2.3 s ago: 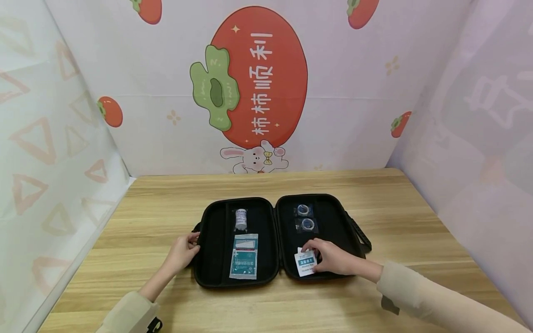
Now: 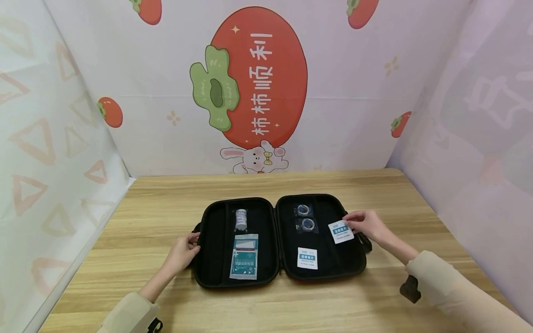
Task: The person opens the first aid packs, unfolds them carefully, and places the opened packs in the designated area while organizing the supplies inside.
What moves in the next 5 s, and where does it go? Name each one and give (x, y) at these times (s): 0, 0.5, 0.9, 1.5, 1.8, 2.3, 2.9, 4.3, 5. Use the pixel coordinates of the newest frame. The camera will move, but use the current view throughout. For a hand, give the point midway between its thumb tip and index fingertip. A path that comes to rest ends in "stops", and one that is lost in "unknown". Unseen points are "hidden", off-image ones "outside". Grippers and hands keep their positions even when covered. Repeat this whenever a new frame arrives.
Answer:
white and teal alcohol wipe packet: (341, 231) (342, 235) (339, 238) (336, 239) (335, 239) (329, 243) (325, 241) (312, 241) (310, 242)
right hand: (346, 222) (348, 227) (345, 231) (341, 232) (341, 233) (335, 237) (331, 237) (323, 236) (331, 234)

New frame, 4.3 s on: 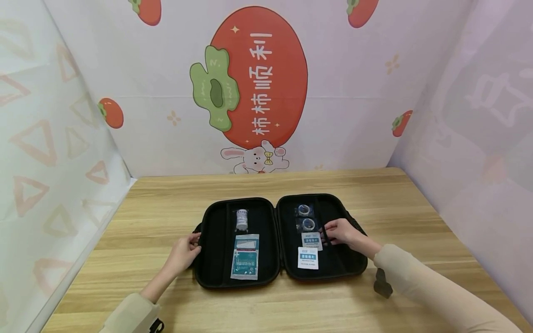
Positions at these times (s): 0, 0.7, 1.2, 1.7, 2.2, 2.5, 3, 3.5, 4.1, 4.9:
right hand: (324, 236) (332, 234) (329, 233) (319, 245) (312, 255) (309, 258) (308, 261) (307, 262) (308, 261) (314, 254)

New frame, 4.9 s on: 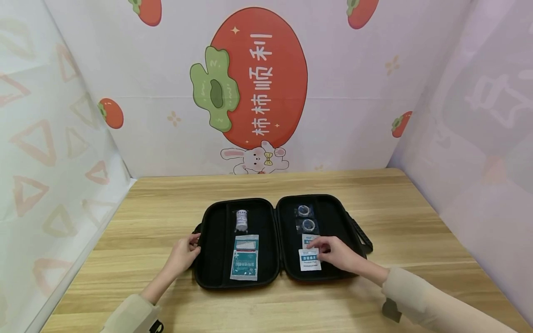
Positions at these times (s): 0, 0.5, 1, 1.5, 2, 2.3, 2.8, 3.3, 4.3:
white and teal alcohol wipe packet: (310, 259) (318, 251) (332, 243) (345, 240) (348, 247) (346, 251) (338, 257) (331, 259) (320, 263)
right hand: (314, 255) (323, 243) (337, 235) (351, 232) (353, 239) (350, 244) (344, 250) (339, 254) (328, 256)

